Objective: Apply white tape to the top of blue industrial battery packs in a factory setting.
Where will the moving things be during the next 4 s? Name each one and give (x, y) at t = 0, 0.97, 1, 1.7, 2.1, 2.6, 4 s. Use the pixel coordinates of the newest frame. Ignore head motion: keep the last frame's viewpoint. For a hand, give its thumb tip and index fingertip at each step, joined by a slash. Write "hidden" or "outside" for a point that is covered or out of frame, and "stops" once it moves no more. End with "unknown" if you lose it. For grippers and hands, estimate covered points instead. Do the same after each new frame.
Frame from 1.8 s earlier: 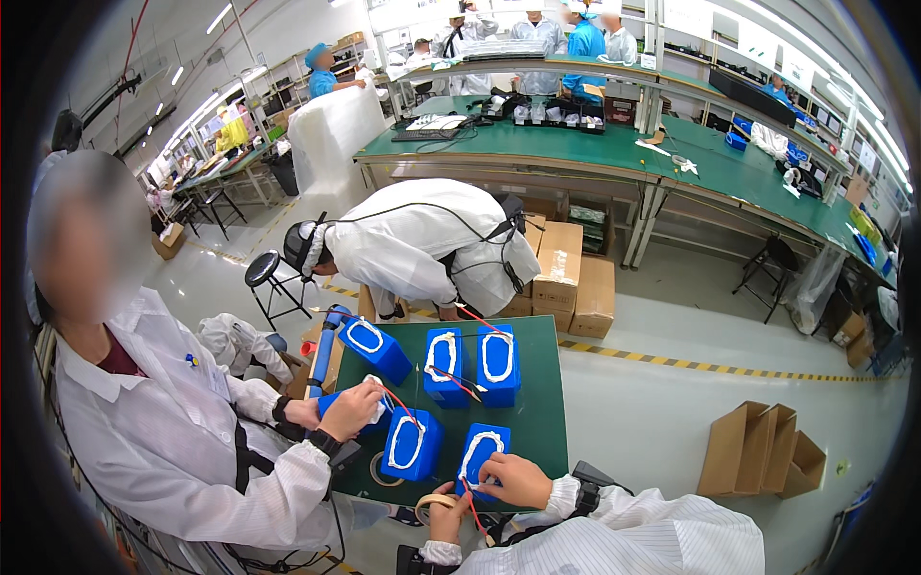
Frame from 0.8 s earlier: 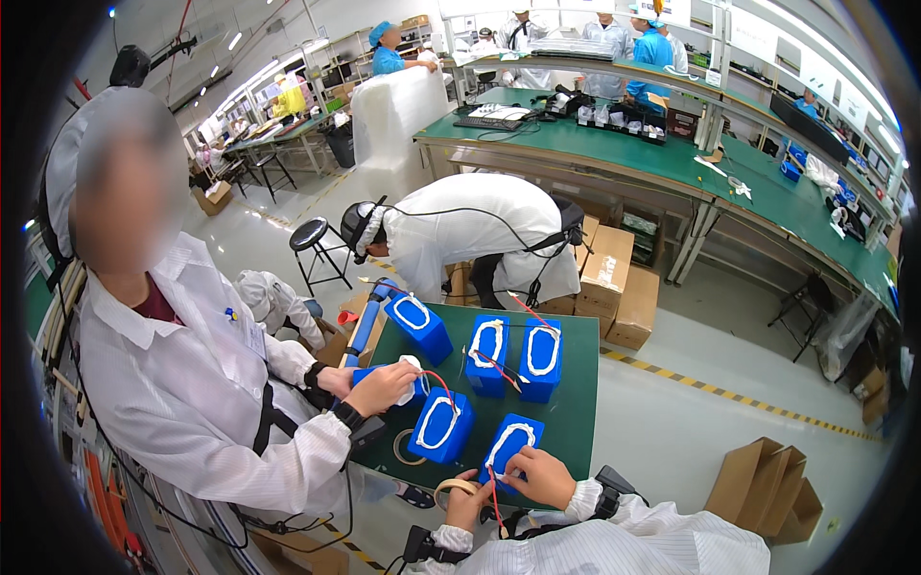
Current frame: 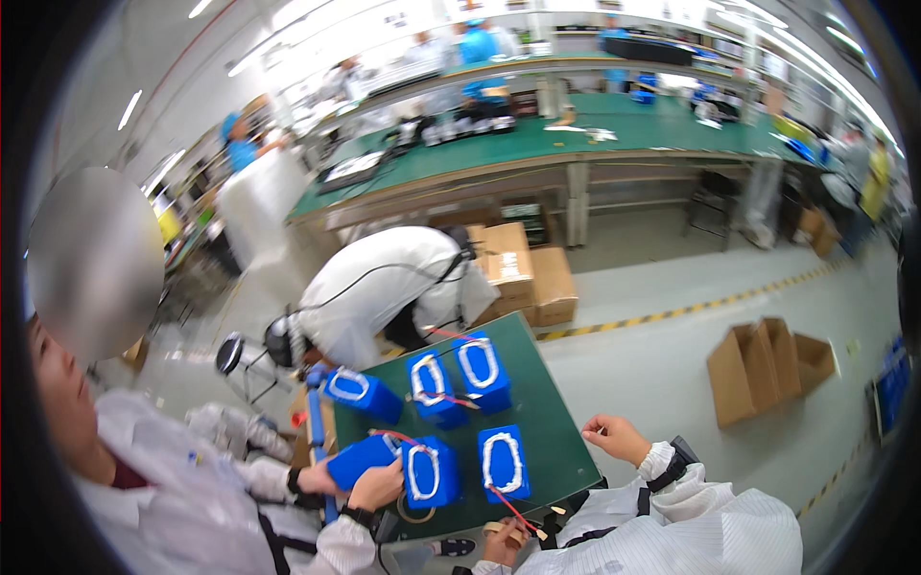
roll of cream masking tape: (502, 533) (587, 478) (584, 479) (627, 322) (635, 262) (666, 218) hidden
left hand: (510, 519)/(515, 520) (612, 473)/(612, 475) (609, 476)/(607, 481) (608, 372)/(602, 376) (650, 264)/(628, 254) (678, 223)/(657, 201) (658, 197)/(652, 185)
right hand: (584, 436)/(584, 433) (761, 416)/(760, 416) (764, 411)/(763, 411) (759, 278)/(759, 280) (791, 261)/(791, 265) (774, 189)/(774, 193) (717, 139)/(718, 138)

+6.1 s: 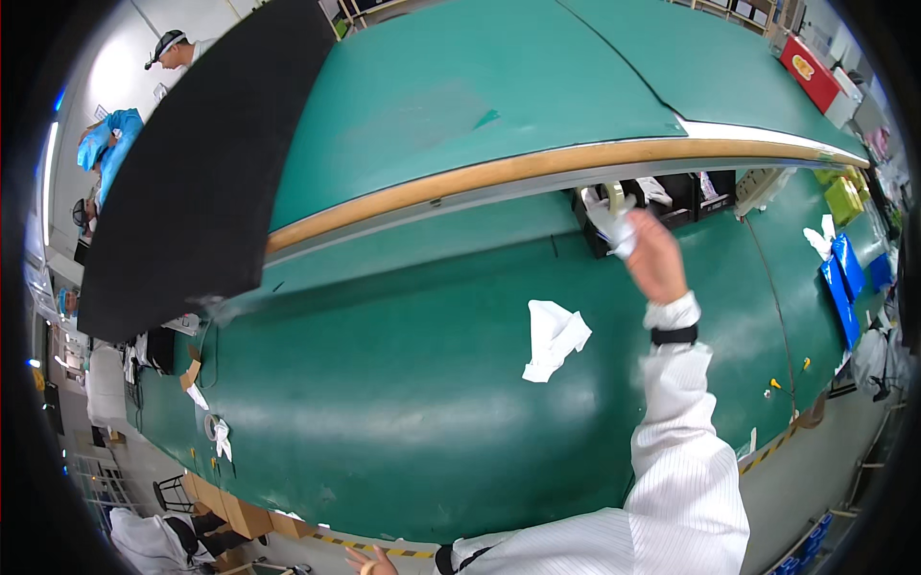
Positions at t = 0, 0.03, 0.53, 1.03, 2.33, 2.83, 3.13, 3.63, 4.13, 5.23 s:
roll of cream masking tape: (366, 569) (364, 567) (395, 565) outside outside outside hidden outside hidden outside
crumpled white wiping cloth: (616, 230) (608, 246) (401, 531) outside outside outside outside outside hidden outside
left hand: (383, 553)/(359, 542) (376, 548)/(350, 539) (400, 543)/(391, 533) outside outside outside stops
right hand: (643, 227)/(628, 213) (618, 249)/(603, 238) (378, 543)/(371, 543) outside outside outside unknown

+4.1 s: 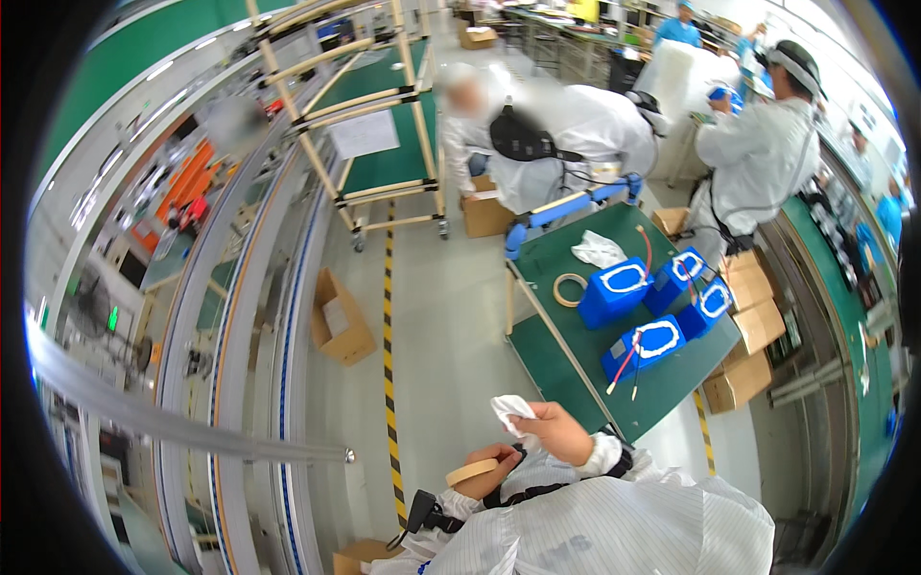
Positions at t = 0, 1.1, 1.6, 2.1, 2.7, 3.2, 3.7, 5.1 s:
roll of cream masking tape: (472, 470) (518, 305) (545, 275) (559, 282) stops
crumpled white wiping cloth: (514, 417) (657, 356) (645, 367) (630, 401) (669, 365) (682, 343) (687, 360) (698, 406)
left hand: (516, 456)/(513, 455) (555, 319)/(551, 323) (579, 290)/(581, 285) (593, 299)/(597, 281) stops
right hand: (513, 418)/(504, 422) (658, 375)/(652, 359) (649, 384)/(645, 372) (658, 404)/(659, 391) (664, 391)/(668, 371) (671, 362)/(681, 344) (679, 377)/(685, 359) (684, 421)/(693, 400)

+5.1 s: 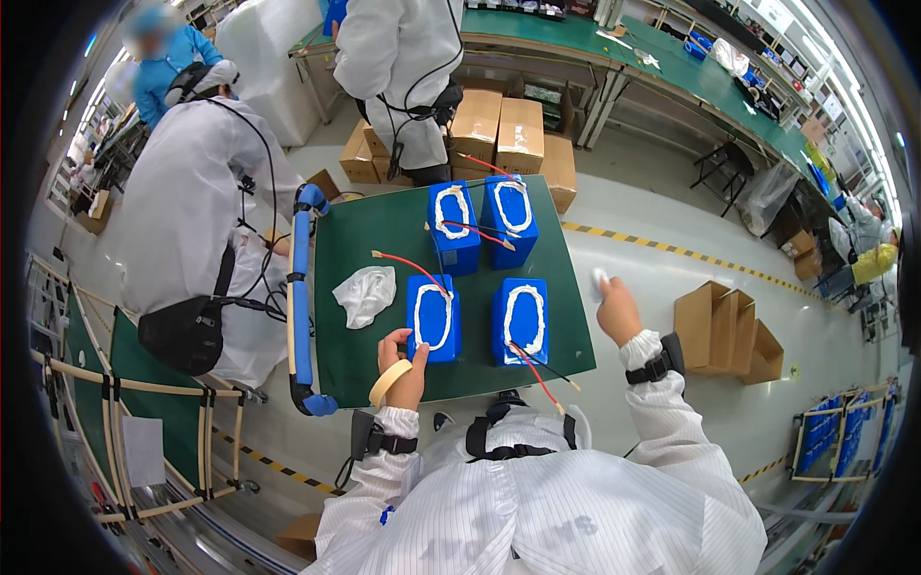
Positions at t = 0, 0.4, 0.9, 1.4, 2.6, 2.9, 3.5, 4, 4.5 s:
roll of cream masking tape: (390, 381) (384, 382) (380, 381) (381, 382) (381, 433) (384, 429) (395, 422) (402, 424) (364, 434)
crumpled white wiping cloth: (600, 280) (558, 340) (580, 320) (565, 298) (517, 370) (505, 313) (477, 403) (456, 395) (433, 370)
left hand: (425, 348)/(409, 333) (420, 349)/(405, 335) (414, 348)/(400, 336) (417, 350)/(401, 337) (403, 405)/(384, 394) (404, 402)/(386, 390) (423, 399)/(416, 389) (438, 409)/(437, 406) (403, 423)/(402, 419)
right hand: (605, 303)/(591, 282) (575, 357)/(550, 355) (580, 343)/(575, 328) (569, 322)/(566, 307) (523, 359)/(522, 349) (521, 330)/(520, 315) (484, 394)/(480, 384) (471, 376)/(465, 377) (450, 353)/(436, 347)

